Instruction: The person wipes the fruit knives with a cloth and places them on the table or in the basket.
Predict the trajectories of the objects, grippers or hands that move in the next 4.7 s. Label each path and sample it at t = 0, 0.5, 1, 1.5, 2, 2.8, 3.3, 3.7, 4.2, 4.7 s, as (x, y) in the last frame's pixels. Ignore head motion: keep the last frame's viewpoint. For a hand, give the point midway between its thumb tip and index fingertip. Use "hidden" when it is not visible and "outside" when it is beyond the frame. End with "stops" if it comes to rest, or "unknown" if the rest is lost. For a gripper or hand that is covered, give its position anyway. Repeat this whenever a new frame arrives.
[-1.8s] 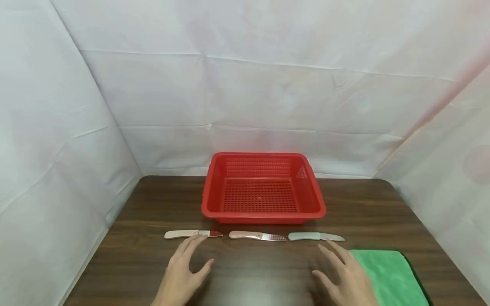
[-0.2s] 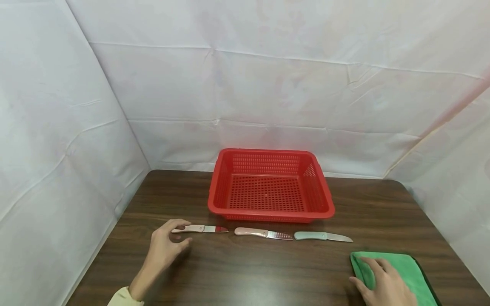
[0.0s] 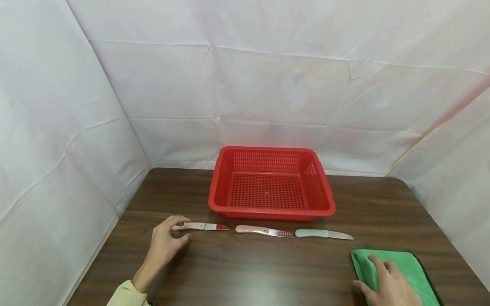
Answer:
pale pink-handled fruit knife: (201, 226) (201, 226) (201, 226) (202, 226) (202, 224) (204, 225) (210, 226) (220, 231) (232, 239) (246, 246)
green cloth: (398, 275) (398, 275) (396, 275) (396, 274) (398, 275) (398, 273) (389, 270) (382, 270) (365, 264) (328, 259)
left hand: (185, 231) (180, 229) (179, 228) (180, 230) (180, 228) (178, 228) (181, 231) (189, 237) (198, 244) (210, 252)
right hand: (362, 274) (367, 283) (368, 284) (369, 284) (370, 283) (383, 279) (392, 270) (396, 266) (376, 255) (332, 246)

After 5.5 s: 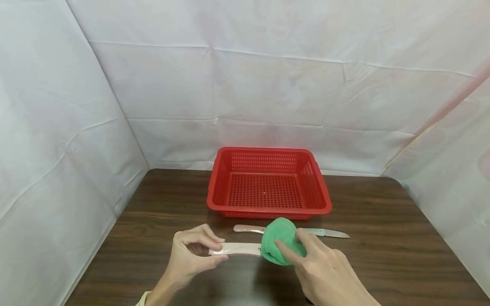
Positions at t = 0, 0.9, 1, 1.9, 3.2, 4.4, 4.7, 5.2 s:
green cloth: (284, 242) (306, 243) (306, 241) (280, 250) (298, 247) (282, 251) (290, 251) (296, 252)
left hand: (220, 258) (213, 263) (214, 263) (219, 264) (213, 265) (214, 266) (208, 266) (208, 266)
right hand: (288, 254) (311, 256) (312, 255) (277, 273) (301, 261) (285, 269) (294, 271) (298, 267)

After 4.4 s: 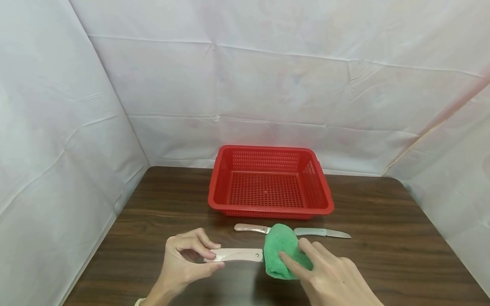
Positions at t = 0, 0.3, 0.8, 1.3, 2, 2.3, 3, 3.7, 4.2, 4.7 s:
green cloth: (285, 252) (292, 252) (299, 253) (301, 247) (282, 253) (284, 256) (297, 258) (296, 249) (285, 249) (281, 254)
right hand: (288, 270) (297, 272) (301, 268) (306, 264) (279, 278) (286, 275) (302, 276) (304, 264) (291, 265) (285, 267)

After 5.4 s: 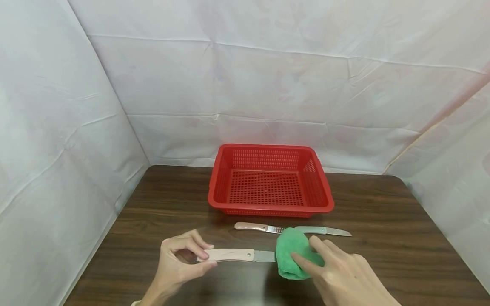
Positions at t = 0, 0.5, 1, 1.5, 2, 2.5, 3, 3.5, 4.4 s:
green cloth: (296, 254) (306, 252) (308, 251) (307, 244) (285, 246) (279, 250) (286, 254) (296, 253) (290, 249)
left hand: (208, 265) (207, 256) (211, 253) (215, 258) (219, 259) (219, 257) (214, 260) (209, 259) (213, 260)
right hand: (300, 267) (314, 267) (313, 266) (314, 257) (290, 258) (282, 272) (292, 274) (302, 271) (293, 266)

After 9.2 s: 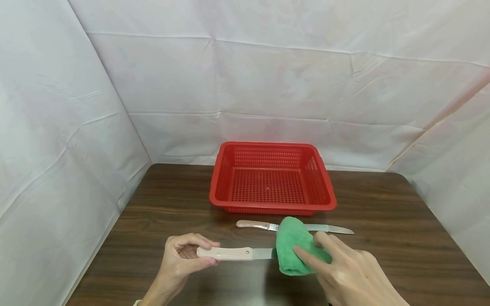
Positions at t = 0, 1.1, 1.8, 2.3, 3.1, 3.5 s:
pale pink-handled fruit knife: (244, 253) (250, 257) (241, 249) (242, 223) (251, 190) (257, 188)
green cloth: (298, 247) (287, 254) (306, 250) (313, 253) stops
left hand: (210, 259) (215, 261) (207, 253) (209, 226) (233, 186) (243, 184)
right hand: (304, 265) (289, 271) (314, 266) (321, 267) (326, 266) (326, 264)

